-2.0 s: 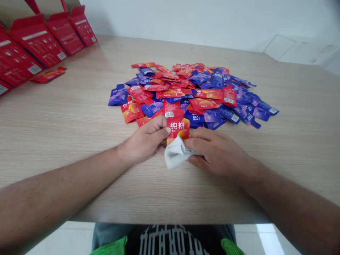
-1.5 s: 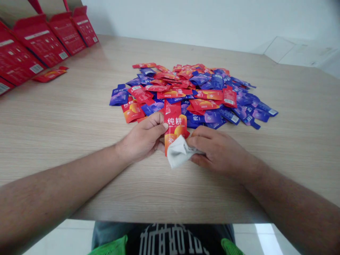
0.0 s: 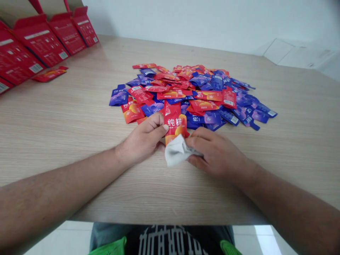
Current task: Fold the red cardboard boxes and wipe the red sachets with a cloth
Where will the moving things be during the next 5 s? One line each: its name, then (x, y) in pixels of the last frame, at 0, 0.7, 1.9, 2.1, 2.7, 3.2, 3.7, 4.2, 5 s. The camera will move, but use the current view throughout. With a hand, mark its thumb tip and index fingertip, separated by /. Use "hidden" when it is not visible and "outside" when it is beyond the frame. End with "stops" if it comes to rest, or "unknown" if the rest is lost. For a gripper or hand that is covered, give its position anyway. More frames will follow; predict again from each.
white cloth: (177, 151) (174, 160) (177, 151) (188, 133) (192, 128) (188, 133) (182, 144) (190, 131) (190, 130)
red sachet: (175, 130) (178, 135) (180, 139) (179, 144) (179, 143) (180, 146) (180, 149) (180, 146) (180, 146)
left hand: (173, 128)/(165, 130) (175, 133)/(167, 135) (178, 135)/(170, 140) (179, 137)/(170, 140) (178, 137)/(169, 140) (180, 140)/(171, 143) stops
right hand: (188, 154)/(184, 147) (186, 157)/(182, 151) (188, 149)/(187, 143) (190, 143)/(192, 137) (192, 138)/(195, 135) (191, 140)/(193, 136) (189, 145)/(190, 138) (191, 140)/(194, 136) (191, 140)/(194, 135)

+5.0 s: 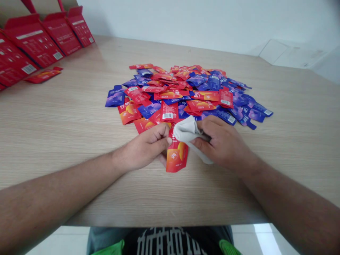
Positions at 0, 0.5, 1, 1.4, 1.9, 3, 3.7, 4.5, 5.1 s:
white cloth: (188, 131) (180, 145) (175, 154) (167, 172) (170, 161) (178, 149) (189, 131) (192, 129) (180, 141)
red sachet: (177, 147) (178, 151) (179, 143) (178, 141) (175, 135) (172, 132) (176, 150) (176, 149) (175, 145)
left hand: (178, 141)/(169, 144) (179, 143)/(169, 146) (178, 139)/(169, 143) (176, 139)/(168, 143) (174, 134)/(165, 137) (171, 130)/(162, 132) (178, 143)/(168, 146) (177, 143)/(166, 147) (175, 137)/(166, 140)
right hand: (189, 140)/(191, 136) (187, 145)/(188, 139) (186, 155)/(183, 149) (181, 165)/(178, 162) (180, 163)/(178, 157) (185, 153)/(186, 148) (188, 140)/(194, 138) (189, 136)/(196, 135) (183, 153)/(185, 147)

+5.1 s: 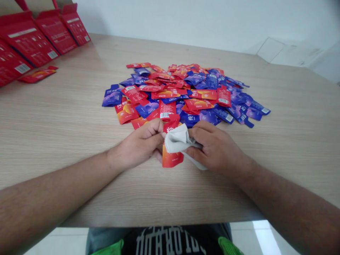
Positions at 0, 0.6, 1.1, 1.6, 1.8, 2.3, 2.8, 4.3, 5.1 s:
white cloth: (178, 140) (179, 139) (181, 137) (201, 122) (212, 118) (199, 141) (201, 137) (188, 130) (170, 157)
red sachet: (173, 144) (172, 141) (174, 145) (178, 156) (176, 151) (157, 148) (178, 147) (175, 144) (175, 137)
left hand: (172, 136)/(164, 139) (173, 135)/(163, 137) (174, 136)/(164, 139) (177, 149)/(168, 150) (174, 143)/(165, 143) (172, 137)/(171, 146) (173, 133)/(176, 138) (176, 139)/(167, 141) (173, 131)/(163, 135)
right hand: (181, 152)/(183, 146) (183, 149)/(185, 144) (184, 147)/(188, 143) (196, 124)/(200, 123) (208, 109)/(205, 112) (198, 145)/(188, 134) (193, 134)/(190, 128) (187, 141)/(192, 140) (183, 154)/(182, 149)

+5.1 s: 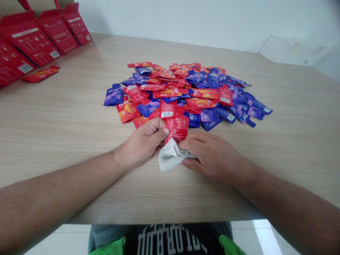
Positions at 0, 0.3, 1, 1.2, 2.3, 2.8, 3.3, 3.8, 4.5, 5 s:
white cloth: (172, 156) (172, 157) (183, 133) (174, 149) (180, 140) (193, 126) (179, 143) (166, 169) (187, 131) (179, 143)
red sachet: (176, 135) (175, 133) (173, 131) (176, 133) (175, 148) (176, 147) (175, 145) (175, 139) (176, 147) (176, 149)
left hand: (174, 130)/(164, 133) (172, 129)/(163, 132) (172, 128)/(162, 132) (173, 131)/(164, 135) (177, 140)/(167, 142) (177, 142)/(167, 145) (176, 140)/(167, 141) (174, 135)/(165, 136) (176, 142)/(167, 144) (177, 144)/(167, 145)
right hand: (184, 153)/(183, 148) (184, 154)/(183, 149) (187, 145)/(187, 139) (185, 153)/(184, 147) (186, 143)/(189, 137) (188, 134)/(192, 129) (185, 148)/(188, 144) (179, 163)/(180, 158) (186, 138)/(191, 135) (185, 141)/(190, 136)

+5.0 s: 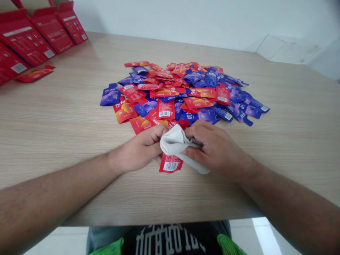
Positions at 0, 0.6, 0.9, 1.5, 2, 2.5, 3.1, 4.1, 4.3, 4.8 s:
white cloth: (176, 143) (166, 162) (164, 167) (175, 146) (189, 128) (177, 142) (172, 148) (180, 138) (190, 127) (176, 145)
red sachet: (173, 149) (174, 140) (172, 138) (173, 149) (173, 147) (172, 145) (171, 138) (173, 151) (173, 146) (173, 147)
left hand: (174, 143)/(164, 145) (172, 138)/(164, 141) (171, 135)/(163, 137) (174, 143)/(164, 143) (174, 143)/(166, 144) (175, 139)/(164, 141) (172, 136)/(163, 137) (174, 143)/(167, 145) stops
right hand: (182, 141)/(187, 136) (178, 157)/(181, 152) (176, 165)/(179, 159) (181, 145)/(186, 139) (184, 134)/(190, 129) (179, 150)/(184, 145) (175, 160)/(179, 153) (184, 135)/(188, 132) (185, 132)/(190, 128) (182, 143)/(184, 139)

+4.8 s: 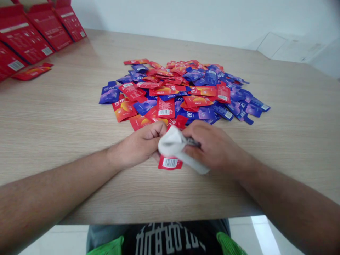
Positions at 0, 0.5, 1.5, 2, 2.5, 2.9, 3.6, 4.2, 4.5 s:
white cloth: (175, 144) (196, 123) (191, 129) (191, 127) (188, 126) (187, 126) (183, 130) (175, 135) (177, 132)
red sachet: (172, 146) (112, 107) outside outside stops
red sachet: (122, 110) (122, 110) (122, 110) (122, 110) (121, 112) (113, 111) (159, 126) (168, 148) (165, 145)
left hand: (173, 141)/(164, 142) (118, 104)/(112, 106) (34, 84)/(31, 85) (129, 108)/(115, 109) (132, 110)/(119, 98) (119, 114)/(113, 100) (159, 113)/(151, 120) (173, 140)/(166, 142) (170, 132)/(165, 137)
right hand: (182, 142)/(183, 138) (194, 118)/(197, 116) (190, 124)/(192, 120) (190, 122)/(190, 118) (187, 122)/(188, 119) (186, 122)/(187, 119) (188, 129)/(187, 125) (186, 141)/(179, 134) (189, 138)/(182, 132)

